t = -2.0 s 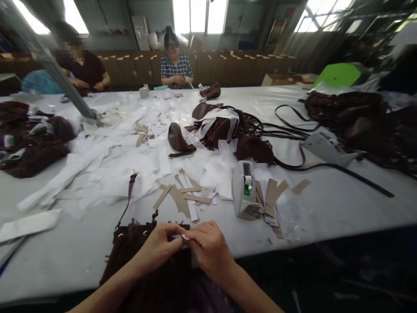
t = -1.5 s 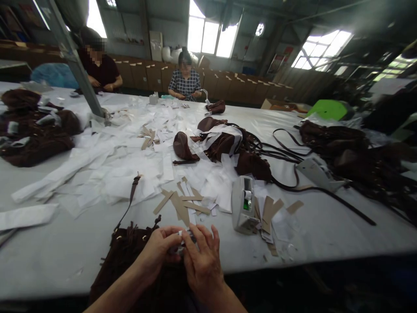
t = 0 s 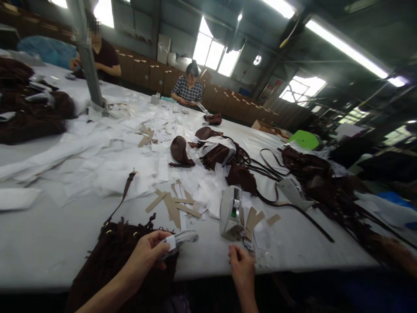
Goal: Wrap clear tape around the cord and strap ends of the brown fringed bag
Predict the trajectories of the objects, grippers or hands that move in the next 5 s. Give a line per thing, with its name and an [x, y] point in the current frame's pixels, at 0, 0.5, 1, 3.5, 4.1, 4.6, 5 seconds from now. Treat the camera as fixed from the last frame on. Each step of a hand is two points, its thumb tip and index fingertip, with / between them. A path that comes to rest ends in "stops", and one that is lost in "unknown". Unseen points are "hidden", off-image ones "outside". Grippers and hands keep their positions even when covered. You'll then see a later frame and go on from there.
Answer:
brown fringed bag: [117, 265] [117, 265] [117, 265] [147, 239] hidden hidden hidden
coiled strap in translucent wrap: [177, 242] [182, 242] [183, 242] hidden hidden hidden [220, 232]
brown strap with metal buckle: [125, 190] [125, 190] [125, 190] [120, 192] [111, 197] [114, 205] [117, 212]
small white tissue sheet: hidden hidden hidden hidden [140, 193] [147, 182] [150, 204]
piece of clear tape: [231, 246] [179, 250] [179, 250] hidden hidden hidden hidden
left hand: [175, 243]/[175, 238] [179, 252]/[179, 244] [178, 254]/[179, 247] [126, 169]/[131, 178] [109, 192]/[117, 199] unknown
right hand: [229, 242]/[227, 248] [181, 253]/[179, 264] [180, 253]/[180, 271] [203, 217]/[206, 211] [149, 184]/[154, 184] [153, 179]/[154, 180] [140, 204]/[140, 210]

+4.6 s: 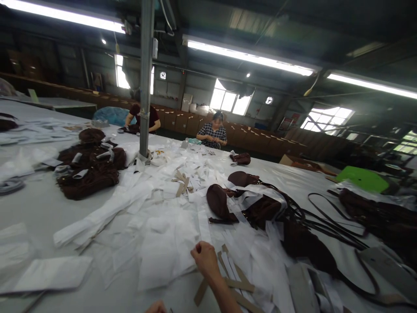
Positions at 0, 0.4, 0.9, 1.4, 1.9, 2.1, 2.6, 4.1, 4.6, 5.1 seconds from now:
small white tissue sheet: [187, 255] outside outside outside outside outside outside [184, 307] [191, 300] [180, 311]
right hand: [193, 250]/[195, 252] outside outside outside outside outside outside outside outside outside

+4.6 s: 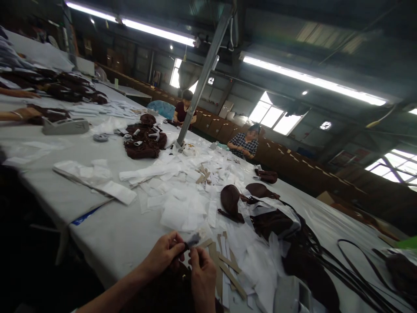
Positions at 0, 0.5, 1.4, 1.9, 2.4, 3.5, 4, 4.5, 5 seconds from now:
brown fringed bag: [171, 291] [164, 293] [160, 302] [159, 299] [159, 296] [167, 298] [158, 307] [163, 303] [170, 302]
brown strap with metal buckle: [188, 244] [182, 246] [179, 248] [183, 247] [178, 247] [199, 256] [185, 287] [199, 285] [204, 265]
small white tissue sheet: [196, 237] [188, 240] hidden hidden hidden [223, 226] hidden hidden hidden
left hand: [187, 242]/[182, 246] [182, 241]/[180, 240] [166, 259]/[167, 261] [183, 249]/[184, 253] [175, 250]/[177, 253] [178, 248]/[179, 256] [175, 262]/[173, 261] [178, 255]/[173, 253] [171, 253]/[166, 253]
right hand: [193, 247]/[189, 251] [185, 250]/[180, 255] [195, 239]/[193, 240] [187, 245]/[184, 247] [180, 245]/[177, 248] [196, 253]/[195, 252] [188, 294]/[183, 288] [195, 275]/[193, 272] [220, 263]/[214, 272]

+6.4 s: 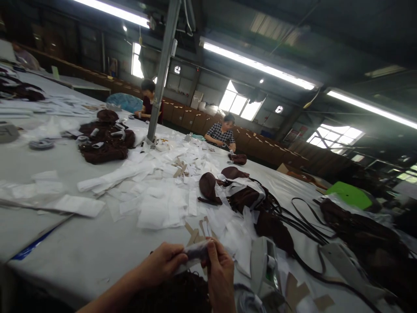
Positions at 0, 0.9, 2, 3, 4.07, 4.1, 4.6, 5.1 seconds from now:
brown fringed bag: [179, 294] [153, 301] [152, 304] [156, 299] [157, 295] stops
brown strap with metal buckle: [196, 251] [180, 251] [177, 255] [170, 248] [169, 253] [171, 253] [173, 249] [176, 253]
left hand: [187, 255]/[181, 267] [171, 256]/[168, 258] [175, 256]/[180, 255] [171, 242]/[171, 251] [170, 238]/[166, 245] [171, 238]/[166, 246] [172, 243]/[171, 250] [173, 238]/[163, 247]
right hand: [212, 242]/[207, 238] [183, 254]/[186, 250] [174, 257]/[177, 252] [177, 260]/[189, 233] [176, 252]/[175, 247] [177, 251]/[176, 246] [176, 251]/[172, 252] [185, 268]/[182, 259]

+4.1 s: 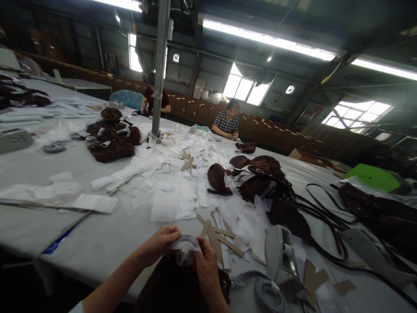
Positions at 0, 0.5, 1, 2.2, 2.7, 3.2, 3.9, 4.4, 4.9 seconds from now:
brown fringed bag: [175, 285] [176, 288] [177, 286] [179, 288] [181, 288] [182, 287] [185, 284] [179, 294] [180, 287]
brown strap with metal buckle: [186, 245] [187, 242] [190, 246] [190, 237] [193, 237] [196, 243] [194, 235] [191, 250] [192, 242]
left hand: [184, 232]/[180, 239] [186, 236]/[185, 242] [186, 231]/[177, 240] [192, 226]/[188, 233] [194, 231]/[191, 227] [195, 242]/[197, 239] [192, 237]/[194, 239] [194, 245]/[196, 250] [191, 235]/[197, 239]
right hand: [192, 244]/[190, 239] [190, 244]/[186, 245] [201, 259]/[197, 250] [191, 236]/[192, 234] unknown

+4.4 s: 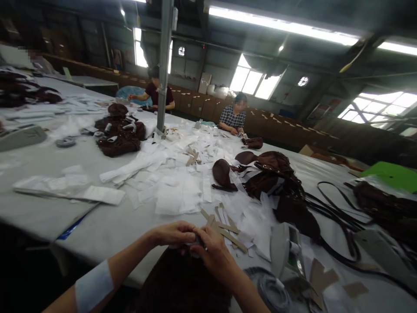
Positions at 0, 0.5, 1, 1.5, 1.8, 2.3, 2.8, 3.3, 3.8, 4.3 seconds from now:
brown fringed bag: [182, 285] [184, 279] [184, 276] [185, 276] [184, 277] [187, 278] [188, 285] [190, 282] [187, 277] [190, 280]
brown strap with metal buckle: [194, 243] [196, 236] [196, 236] [195, 239] [194, 241] [199, 242] [202, 250] [199, 250] [199, 242] [200, 245]
left hand: [197, 239]/[200, 244] [194, 229]/[200, 233] [196, 230]/[197, 219] [193, 232]/[197, 217] [192, 233]/[193, 218] [200, 241]/[202, 243] [196, 250]/[201, 253] [199, 245]/[198, 256] [195, 237]/[195, 249] [196, 242]/[196, 252]
right hand: [196, 246]/[189, 231] [198, 231]/[193, 226] [196, 239]/[191, 234] [199, 242]/[195, 235] [198, 244]/[194, 235] [203, 244]/[196, 237] [203, 257]/[201, 240] [200, 254]/[199, 242] [195, 244]/[200, 230] [197, 255]/[202, 227]

